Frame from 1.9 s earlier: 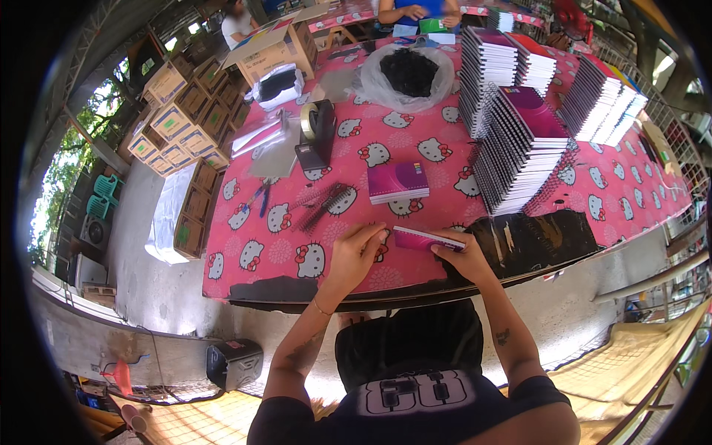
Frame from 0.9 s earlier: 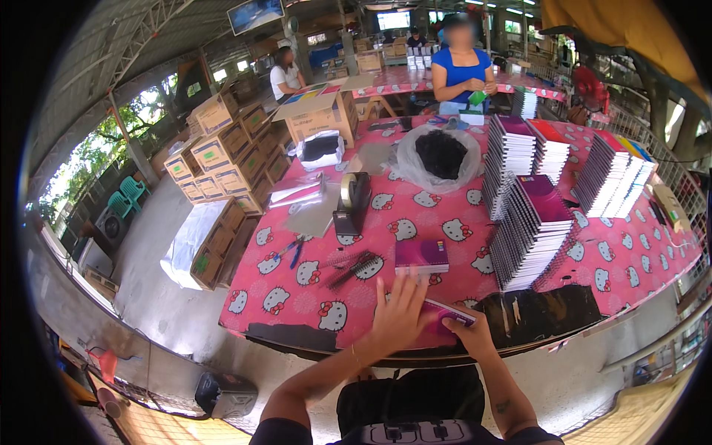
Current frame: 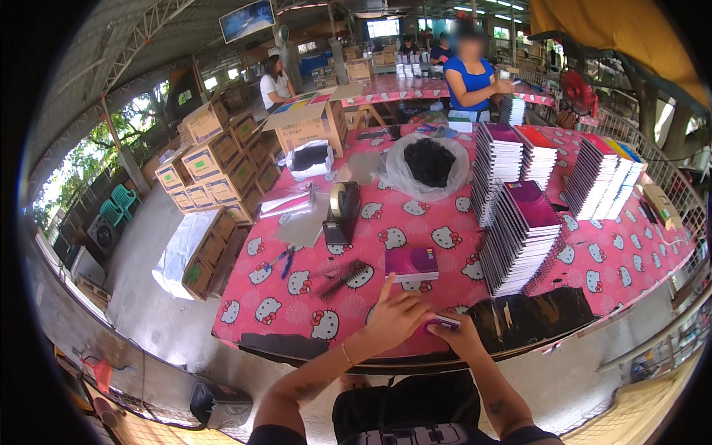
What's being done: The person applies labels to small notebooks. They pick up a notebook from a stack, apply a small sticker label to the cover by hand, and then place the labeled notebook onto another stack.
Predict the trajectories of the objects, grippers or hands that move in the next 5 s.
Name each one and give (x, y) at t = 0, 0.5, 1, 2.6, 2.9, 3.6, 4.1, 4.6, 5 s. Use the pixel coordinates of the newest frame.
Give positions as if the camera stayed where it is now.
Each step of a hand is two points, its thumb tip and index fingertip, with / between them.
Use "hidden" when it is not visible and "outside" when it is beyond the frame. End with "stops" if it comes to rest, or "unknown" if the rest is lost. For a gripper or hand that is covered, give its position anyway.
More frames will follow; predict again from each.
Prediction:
purple notebook: (436, 324) (436, 328) (426, 321) (410, 323) (419, 324) (427, 327) (527, 167) (532, 202) (532, 202)
black spiral coil: hidden hidden (429, 318) (404, 306) (429, 324) (434, 321) hidden hidden hidden
left hand: (428, 326)/(428, 297) (439, 335)/(429, 294) (432, 333)/(427, 301) (435, 356)/(429, 319) (426, 326)/(429, 314) (427, 326)/(426, 319) (502, 195)/(515, 185) (500, 217)/(510, 207) (406, 290)/(415, 279)
right hand: (430, 330)/(429, 319) (428, 331)/(426, 318) (421, 328)/(420, 316) (420, 330)/(420, 313) (418, 330)/(420, 313) (442, 322)/(445, 320) (561, 224)/(577, 205) (553, 232)/(564, 209) (496, 311)/(499, 297)

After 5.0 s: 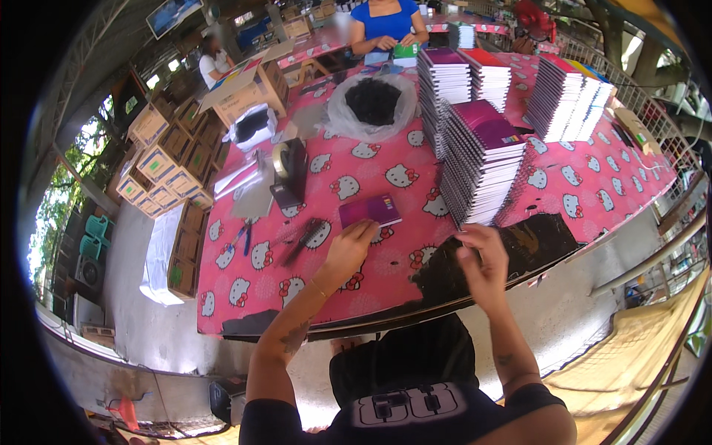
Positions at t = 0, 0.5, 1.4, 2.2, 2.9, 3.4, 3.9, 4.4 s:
purple notebook: (369, 211) (405, 264) (392, 263) (391, 265) (390, 272) (392, 273) (394, 276) (395, 282)
left hand: (368, 240)/(375, 226) (317, 228)/(307, 220) (331, 245)/(328, 239) (355, 267)/(354, 255) (370, 265)/(366, 245) (371, 274)/(366, 249) (385, 270)/(361, 231) (398, 285)/(373, 241)
right hand: (465, 250)/(465, 234) (419, 261)/(425, 245) (403, 267)/(399, 255) (404, 267)/(399, 257) (405, 271)/(400, 260) (403, 273)/(399, 263) (401, 272)/(396, 259) (395, 277)/(389, 263)

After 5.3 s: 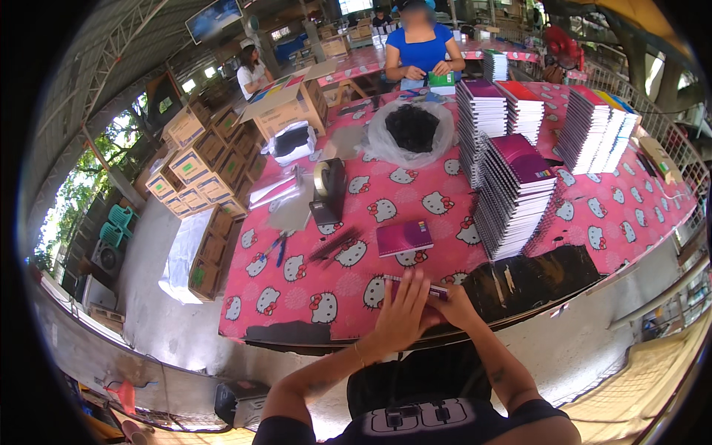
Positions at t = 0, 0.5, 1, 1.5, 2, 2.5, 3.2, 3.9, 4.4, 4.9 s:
purple notebook: (421, 294) (416, 291) (420, 291) (424, 295) (446, 247) (525, 155) stops
purple notebook: (404, 236) (404, 236) (404, 236) (404, 236) (404, 236) (404, 236) (410, 240) (429, 284) (425, 284) (423, 282)
black spiral coil: (398, 280) (429, 288) (428, 286) (431, 287) (470, 232) hidden hidden hidden hidden hidden
left hand: (434, 315)/(425, 281) (439, 309)/(425, 269) (424, 290)/(423, 283) (425, 290)/(423, 283) (435, 264)/(436, 241) (398, 258)/(398, 245) (407, 260)/(408, 246) (340, 246)/(337, 235) (373, 277)/(373, 271) (386, 282)/(386, 272)
right hand: (425, 299)/(421, 286) (422, 295)/(418, 278) (432, 295)/(429, 282) (440, 291)/(443, 285) (458, 260)/(472, 217) (532, 155)/(536, 137) (454, 255)/(458, 213) (437, 282)/(443, 273) (432, 288)/(432, 280) (432, 286)/(429, 275)

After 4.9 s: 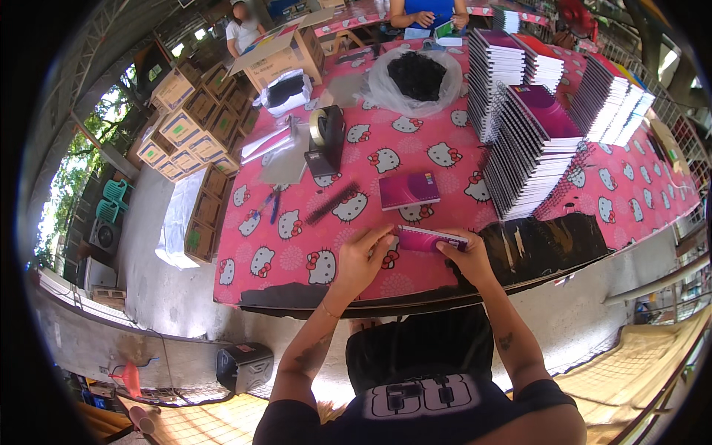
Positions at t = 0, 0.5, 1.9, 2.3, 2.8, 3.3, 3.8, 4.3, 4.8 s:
purple notebook: (431, 240) (431, 240) (436, 257) (436, 247) (440, 246) (439, 251) (436, 244) (440, 249) (441, 250)
black spiral coil: hidden hidden hidden (418, 226) (423, 231) (427, 235) (432, 240) (445, 238) (445, 238)
left hand: (389, 239)/(389, 228) (384, 228)/(380, 231) (431, 248)/(410, 203) (442, 273)/(429, 228) (435, 259)/(428, 223) (445, 267)/(433, 224) (444, 266)/(433, 224) (438, 244)/(437, 237) (442, 246)/(438, 239)
right hand: (439, 244)/(435, 233) (439, 243)/(436, 232) (434, 250)/(431, 238) (437, 249)/(434, 237) (433, 254)/(430, 240) (432, 256)/(427, 241) (430, 252)/(426, 235) (457, 246)/(454, 239) (452, 241)/(459, 238)

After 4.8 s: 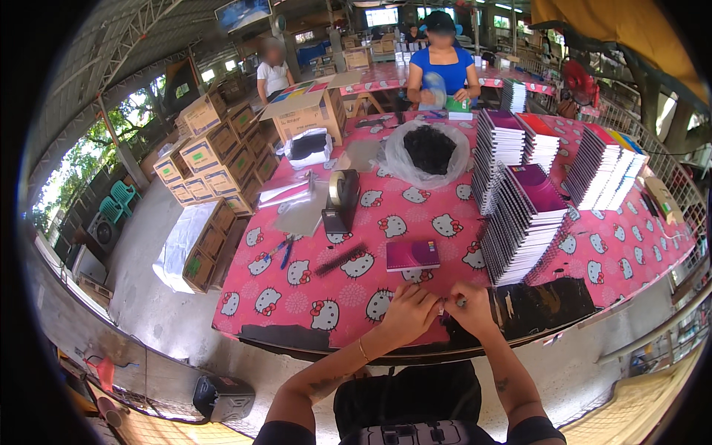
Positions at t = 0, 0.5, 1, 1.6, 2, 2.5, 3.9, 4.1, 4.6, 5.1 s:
purple notebook: (436, 308) (435, 307) (534, 161) (539, 190) stops
purple notebook: (413, 255) (413, 255) (413, 255) (413, 255) (413, 255) (413, 254) (433, 306) (434, 305) (435, 306) (438, 314)
left hand: (437, 306)/(434, 300) (433, 307)/(433, 297) (508, 183)/(524, 171) (516, 178)/(502, 165) (517, 183)/(492, 173) (402, 279)/(412, 262) (393, 302)/(395, 292) (394, 302)/(395, 295) (406, 300)/(405, 287) (420, 318)/(413, 293)
right hand: (447, 302)/(454, 300) (444, 306)/(446, 295) (551, 213)/(562, 189) (567, 172)/(550, 168) (552, 177)/(543, 165) (511, 298)/(519, 272) (438, 310)/(436, 301) stops

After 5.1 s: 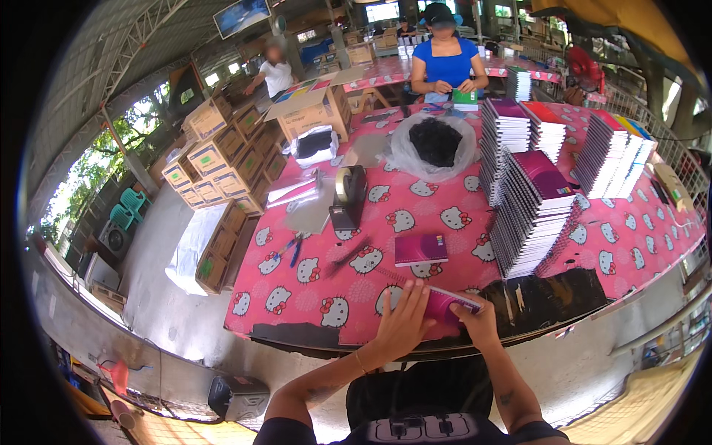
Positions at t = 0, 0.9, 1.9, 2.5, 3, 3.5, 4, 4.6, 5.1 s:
purple notebook: (448, 307) (448, 312) (441, 312) (444, 304) (443, 306) (445, 302) (446, 306) (535, 173) (546, 172)
black spiral coil: (398, 278) (441, 299) (443, 305) (450, 300) (449, 303) (453, 297) (454, 297) hidden hidden
left hand: (430, 312)/(423, 286) (442, 295)/(423, 254) (451, 318)/(438, 278) (456, 316)/(450, 279) (446, 313)/(447, 288) (451, 302)/(452, 292) (449, 303)/(447, 293) (440, 228)/(444, 209) (423, 247)/(423, 236)
right hand: (451, 306)/(450, 296) (441, 311)/(439, 301) (442, 317)/(438, 306) (443, 310)/(439, 300) (438, 311)/(437, 301) (456, 310)/(455, 295) (463, 303)/(465, 297) (550, 181)/(559, 143) (551, 174)/(565, 164)

